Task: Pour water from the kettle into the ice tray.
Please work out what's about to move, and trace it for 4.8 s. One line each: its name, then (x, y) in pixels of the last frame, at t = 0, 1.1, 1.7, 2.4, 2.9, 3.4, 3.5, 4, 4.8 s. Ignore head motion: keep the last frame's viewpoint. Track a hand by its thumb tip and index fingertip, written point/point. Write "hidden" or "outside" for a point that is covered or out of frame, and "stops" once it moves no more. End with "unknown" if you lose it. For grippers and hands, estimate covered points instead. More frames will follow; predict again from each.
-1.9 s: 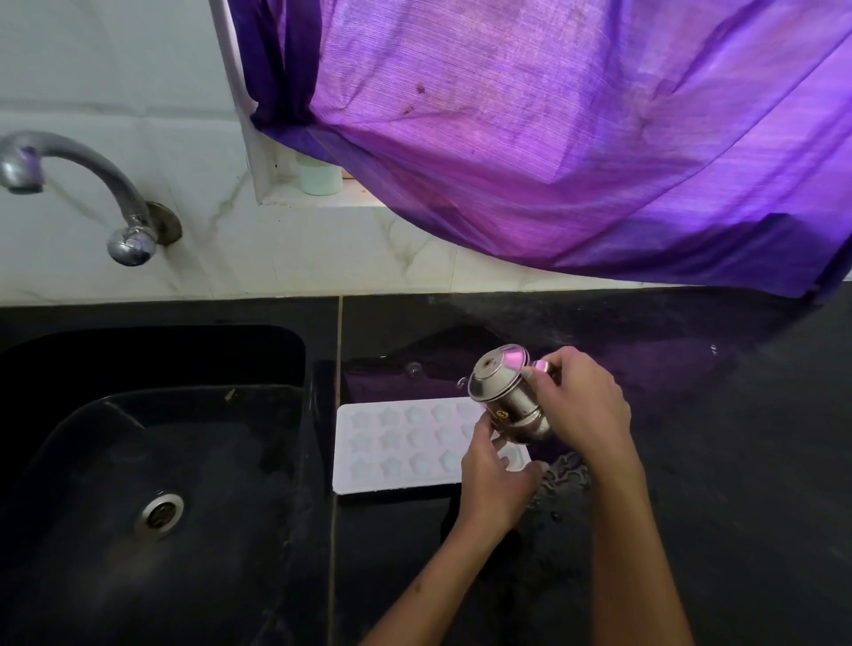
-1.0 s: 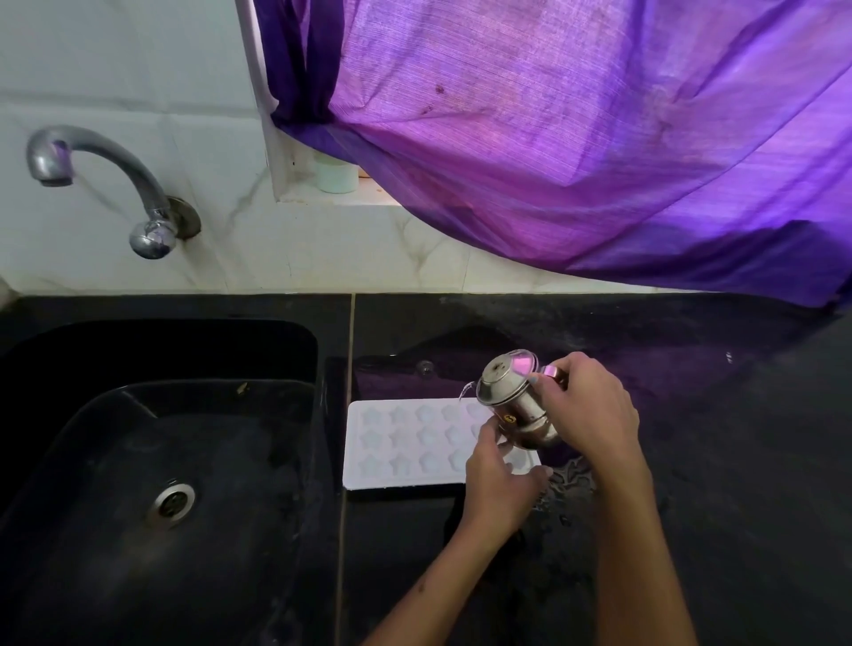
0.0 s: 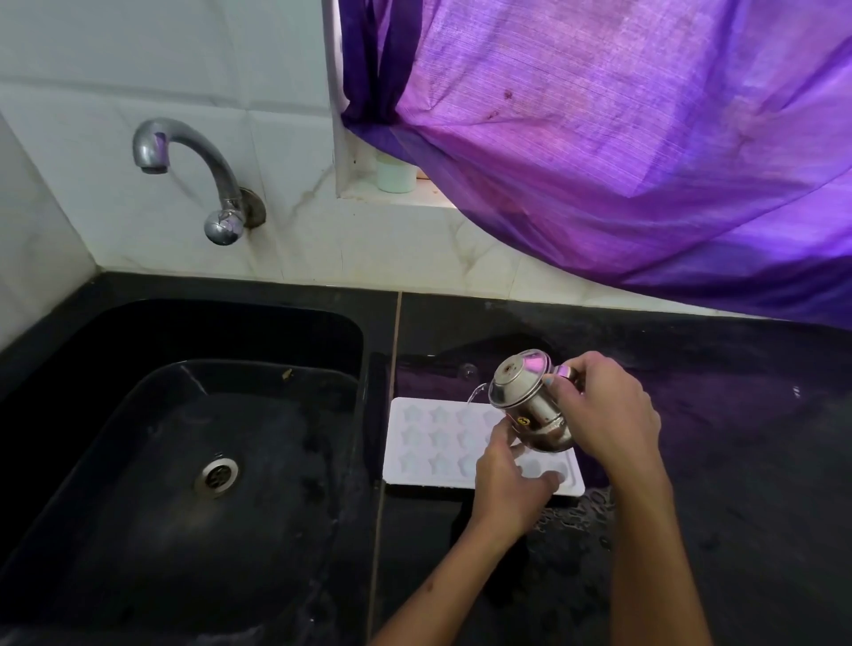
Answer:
small steel kettle: (532, 400) (520, 397) (513, 395) (500, 386) (478, 385) (477, 387) (478, 388) (530, 390) (629, 437)
left hand: (562, 469)/(527, 416) (551, 466)/(515, 411) (544, 462)/(510, 412) (526, 450)/(491, 398) (513, 451)/(477, 400) (512, 454)/(479, 405) (511, 454)/(478, 406) (546, 457)/(502, 396) (674, 526)/(622, 452)
right hand: (555, 372)/(561, 368) (539, 369)/(547, 367) (530, 365)/(537, 367) (522, 357)/(530, 360) (491, 357)/(500, 351) (491, 360)/(500, 355) (493, 361)/(501, 357) (557, 375)/(562, 374) (653, 410)/(656, 408)

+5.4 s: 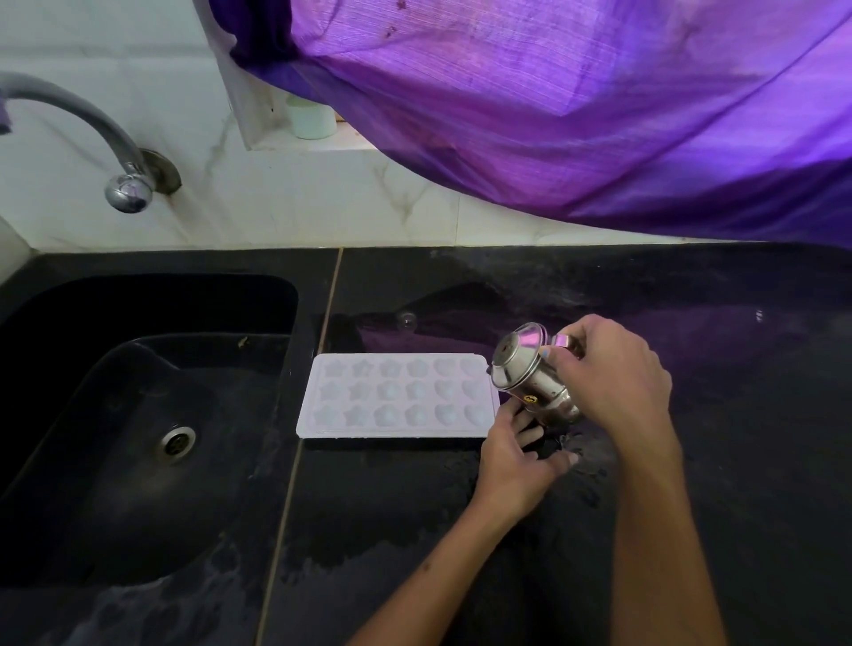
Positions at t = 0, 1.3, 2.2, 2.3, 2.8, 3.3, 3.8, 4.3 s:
small steel kettle: (534, 373) (507, 369) (502, 359) (498, 354) (469, 359) (472, 365) (469, 361) (442, 356)
left hand: (579, 455)/(537, 394) (554, 450)/(511, 392) (537, 433)/(492, 377) (532, 430)/(487, 374) (510, 437)/(473, 382) (507, 446)/(477, 391) (501, 443)/(467, 382) (476, 430)/(448, 378)
right hand: (548, 340)/(554, 339) (527, 337)/(530, 333) (523, 329)/(532, 329) (517, 323)/(528, 326) (480, 327)/(489, 324) (483, 334)/(488, 334) (487, 332)/(495, 331) (448, 325)/(458, 326)

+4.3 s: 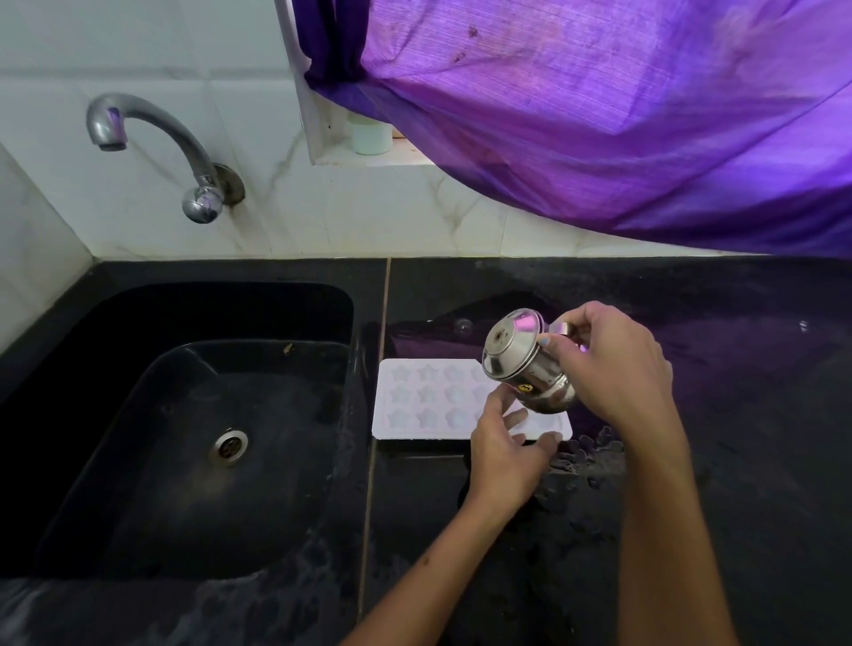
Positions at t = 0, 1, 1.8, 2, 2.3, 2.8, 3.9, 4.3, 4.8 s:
small steel kettle: (527, 360) (519, 362) (497, 351) (491, 355) (488, 356) (485, 356) (450, 351) (451, 349) (490, 348)
left hand: (558, 431)/(524, 382) (555, 433)/(525, 387) (527, 418)/(494, 371) (525, 420)/(490, 376) (524, 420)/(490, 378) (522, 421)/(489, 379) (489, 413)/(457, 374) (491, 412)/(454, 372) (514, 413)/(477, 365)
right hand: (542, 330)/(551, 331) (528, 331)/(538, 329) (512, 321)/(518, 320) (497, 323)/(505, 325) (491, 323)/(501, 326) (491, 325)/(499, 327) (456, 321)/(461, 322) (458, 318)/(466, 318) (505, 321)/(514, 324)

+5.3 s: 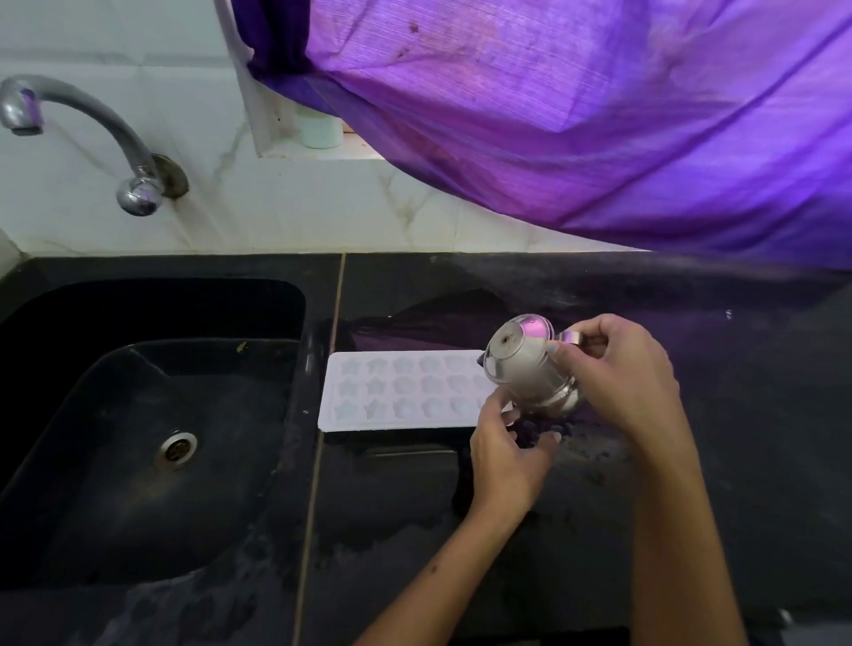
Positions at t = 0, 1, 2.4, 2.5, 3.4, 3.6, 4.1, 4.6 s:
small steel kettle: (530, 364) (557, 381) (532, 370) (530, 369) (528, 367) (525, 366) (496, 366) (493, 366)
left hand: (557, 431)/(526, 385) (594, 443)/(562, 407) (572, 431)/(537, 397) (570, 429)/(536, 398) (565, 428)/(531, 394) (557, 424)/(524, 389) (539, 423)/(504, 392) (537, 422)/(507, 397)
right hand: (548, 340)/(561, 340) (570, 353)/(581, 356) (547, 346)/(554, 343) (545, 346)/(552, 342) (540, 343)/(549, 340) (537, 340)/(549, 338) (507, 343)/(516, 342) (504, 345)/(511, 345)

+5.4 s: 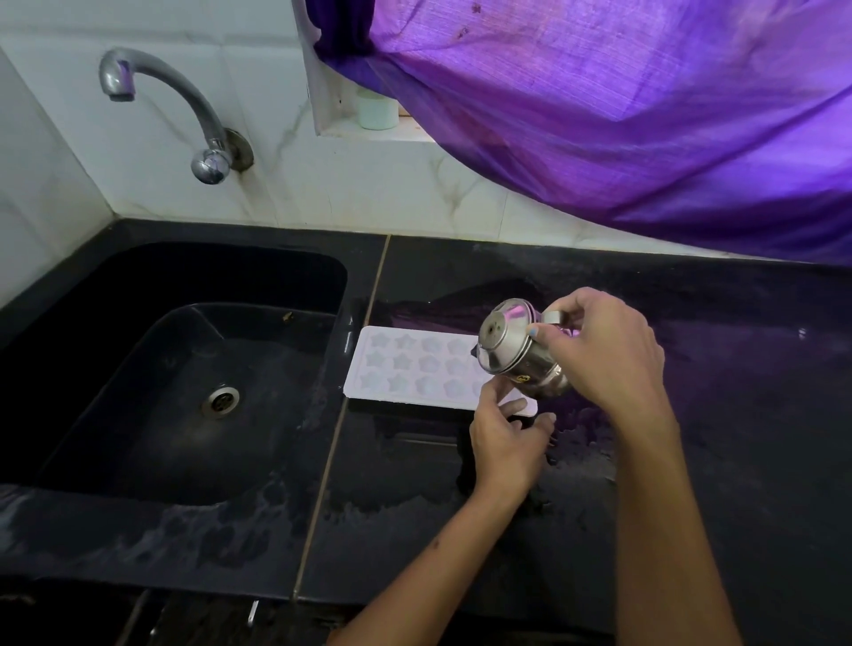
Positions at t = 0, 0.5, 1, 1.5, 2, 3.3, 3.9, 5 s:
small steel kettle: (520, 346) (497, 341) (481, 347) (477, 346) (468, 339) (434, 341) (420, 332) (400, 335)
left hand: (555, 411)/(521, 374) (533, 405)/(502, 372) (517, 411)/(494, 383) (514, 411)/(492, 380) (499, 404)/(474, 369) (478, 404)/(457, 377) (458, 392)/(437, 365) (445, 393)/(422, 370)
right hand: (532, 319)/(541, 320) (508, 316)/(517, 317) (484, 322)/(496, 323) (481, 320)/(492, 324) (480, 310)/(490, 312) (439, 311)/(448, 314) (425, 301)/(437, 307) (402, 308)/(413, 310)

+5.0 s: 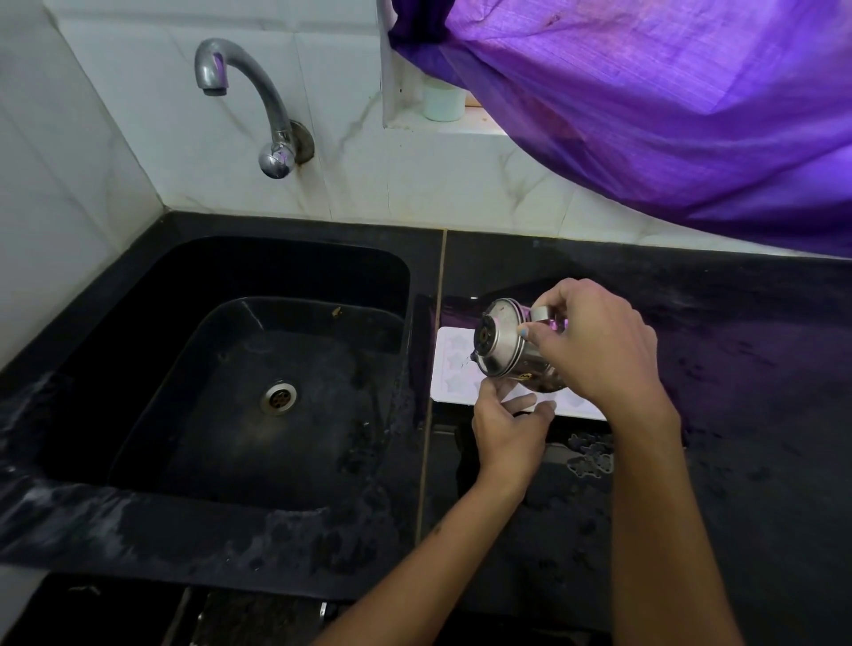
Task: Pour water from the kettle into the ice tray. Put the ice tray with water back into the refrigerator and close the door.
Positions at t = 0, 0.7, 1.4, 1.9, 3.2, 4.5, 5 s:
small steel kettle: (515, 344) (524, 319) (519, 266) (512, 241) stops
left hand: (550, 401)/(526, 378) (489, 363)/(489, 321) (489, 279)/(479, 249) (493, 241)/(487, 234) (481, 228)/(463, 234) (448, 350)/(445, 350) (438, 372)/(455, 364)
right hand: (522, 317)/(534, 320) (560, 306)/(561, 305) (549, 267)/(547, 263) (538, 241)/(536, 237) (564, 224)/(570, 226) (622, 354)/(627, 357) (624, 379)/(628, 388)

